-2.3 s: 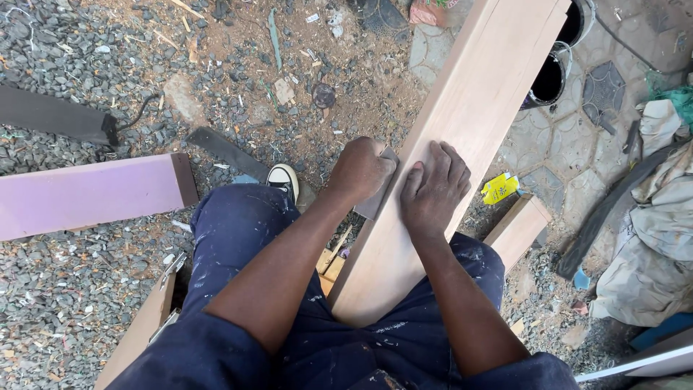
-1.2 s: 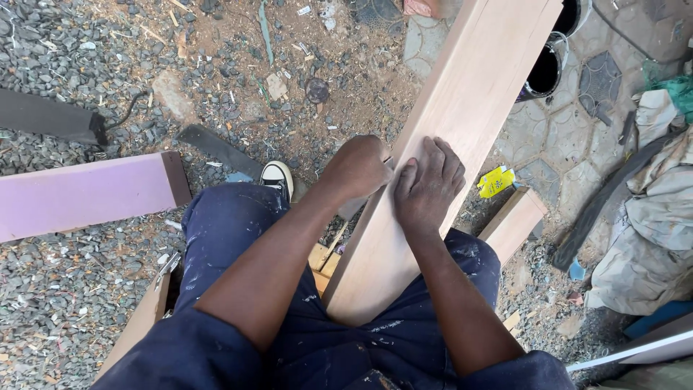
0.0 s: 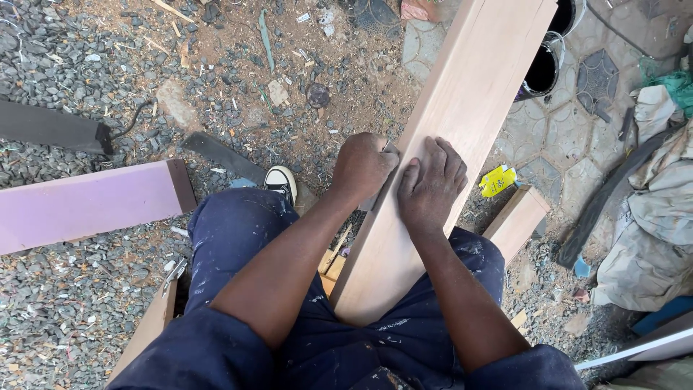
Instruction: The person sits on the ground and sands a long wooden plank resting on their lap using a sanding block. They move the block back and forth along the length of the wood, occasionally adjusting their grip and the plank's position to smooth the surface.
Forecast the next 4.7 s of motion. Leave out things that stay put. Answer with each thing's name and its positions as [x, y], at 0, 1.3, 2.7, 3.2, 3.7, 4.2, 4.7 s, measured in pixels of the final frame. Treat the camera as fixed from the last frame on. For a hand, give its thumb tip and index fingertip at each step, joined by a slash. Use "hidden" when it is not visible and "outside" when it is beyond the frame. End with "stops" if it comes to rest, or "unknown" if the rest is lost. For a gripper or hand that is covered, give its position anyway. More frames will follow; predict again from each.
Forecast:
dark sandpaper piece: [374, 191] [368, 194] [357, 201] [364, 195] [363, 198] [356, 200] [365, 191]
left hand: [386, 165]/[380, 175] [383, 176]/[376, 177] [378, 187]/[373, 183] [384, 174]/[375, 173] [382, 162]/[377, 172] [380, 183]/[373, 182] [383, 167]/[374, 170]

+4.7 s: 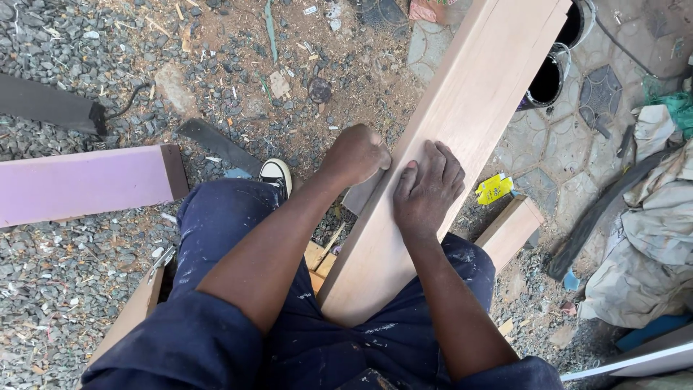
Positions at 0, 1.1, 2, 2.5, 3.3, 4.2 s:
left hand: [382, 168]/[373, 171] [382, 178]/[378, 174] [387, 166]/[378, 167] [380, 172]/[379, 174] [382, 157]/[378, 162] [388, 180]/[382, 177]

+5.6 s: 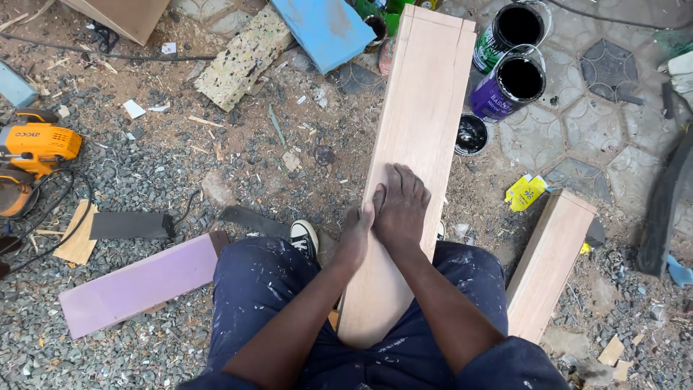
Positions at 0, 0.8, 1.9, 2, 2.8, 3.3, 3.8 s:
long pale wooden plank: [409, 173] [411, 181] [388, 179] [388, 179] [388, 179] [388, 179] [388, 167]
dark sandpaper piece: hidden [367, 255] [347, 279] [345, 280] [357, 257] [326, 223] [353, 245]
left hand: [373, 202]/[360, 202] [344, 223]/[352, 230] [301, 209]/[333, 212] [300, 207]/[332, 208] [295, 204]/[324, 201] [354, 214]/[357, 215] [357, 259]/[351, 260]
right hand: [379, 189]/[387, 168] [380, 222]/[385, 210] [362, 300]/[339, 269] [360, 301]/[340, 276] [366, 261]/[354, 268] [329, 249]/[326, 238] [381, 227]/[383, 211]

